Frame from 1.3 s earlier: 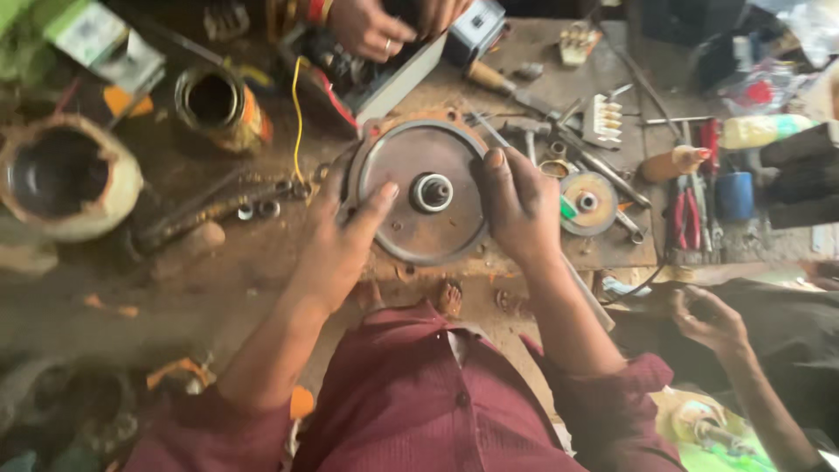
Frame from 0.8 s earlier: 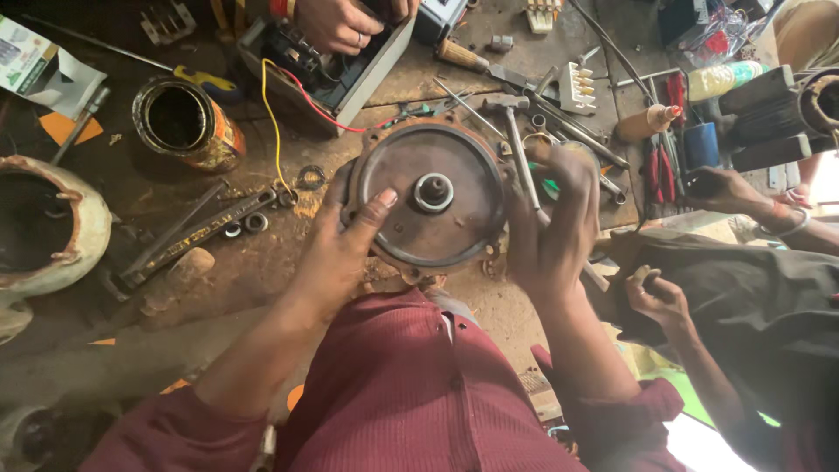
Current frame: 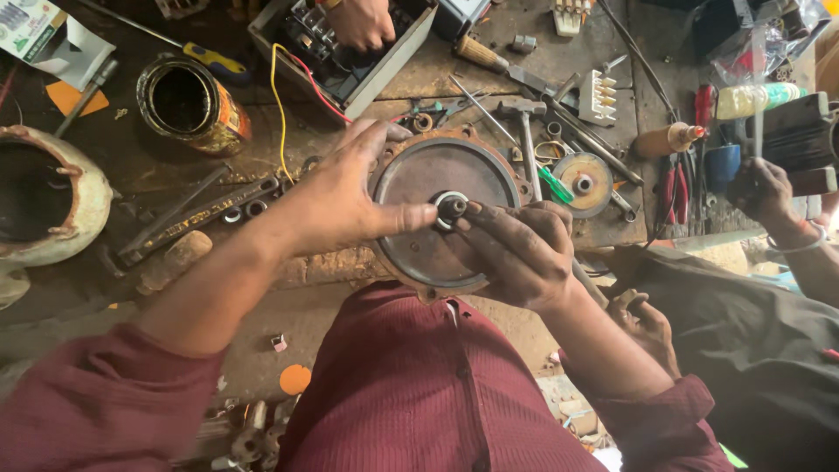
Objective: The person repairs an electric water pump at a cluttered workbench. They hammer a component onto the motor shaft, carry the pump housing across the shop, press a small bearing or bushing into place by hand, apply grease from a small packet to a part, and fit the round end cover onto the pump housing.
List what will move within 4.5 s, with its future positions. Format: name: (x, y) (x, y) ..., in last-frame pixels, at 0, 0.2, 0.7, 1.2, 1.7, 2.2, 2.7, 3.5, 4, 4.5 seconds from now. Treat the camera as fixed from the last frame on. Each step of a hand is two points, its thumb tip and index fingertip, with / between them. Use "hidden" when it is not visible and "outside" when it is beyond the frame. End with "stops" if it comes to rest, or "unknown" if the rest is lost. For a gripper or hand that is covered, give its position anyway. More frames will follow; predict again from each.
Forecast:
round metal pump end cover with shaft: (444, 212) (455, 214) (458, 237) (446, 229) (442, 228) (421, 260) (426, 271) (420, 271) (427, 277) (428, 281)
left hand: (429, 221)/(400, 128) (449, 233)/(411, 118) (449, 265)/(416, 157) (442, 256)/(396, 161) (433, 254)/(385, 163) (414, 295)/(379, 181) (413, 301)/(374, 197) (408, 296)/(365, 203) (414, 300)/(376, 207) (418, 299)/(377, 214)
right hand: (455, 249)/(461, 226) (468, 232)/(475, 223) (462, 253)/(471, 246) (469, 244)/(468, 236) (455, 253)/(457, 239) (459, 286)/(444, 272) (466, 307)/(445, 296) (444, 318)/(430, 296) (439, 339)/(439, 301) (444, 331)/(435, 294)

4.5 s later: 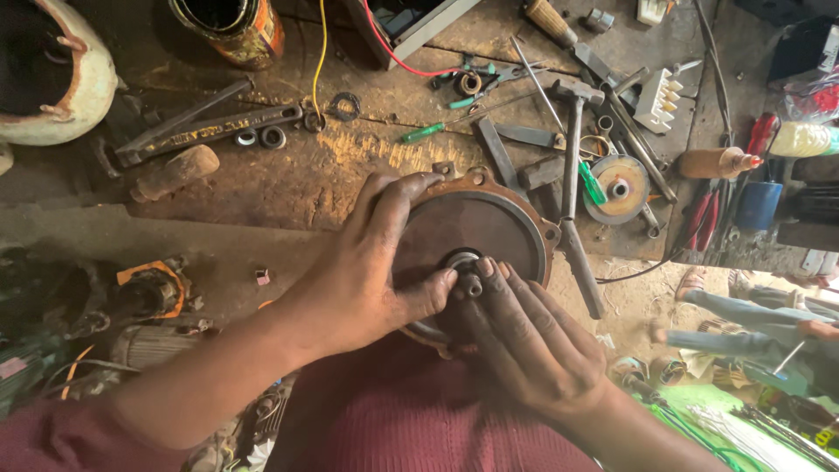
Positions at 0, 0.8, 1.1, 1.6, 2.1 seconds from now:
left hand: (450, 281)/(428, 180) (451, 272)/(422, 169) (444, 269)/(431, 162) (440, 273)/(437, 180) (445, 257)/(421, 161)
right hand: (471, 321)/(471, 280) (469, 317)/(474, 274) (453, 319)/(462, 275) (468, 312)/(455, 284) (487, 299)/(453, 273)

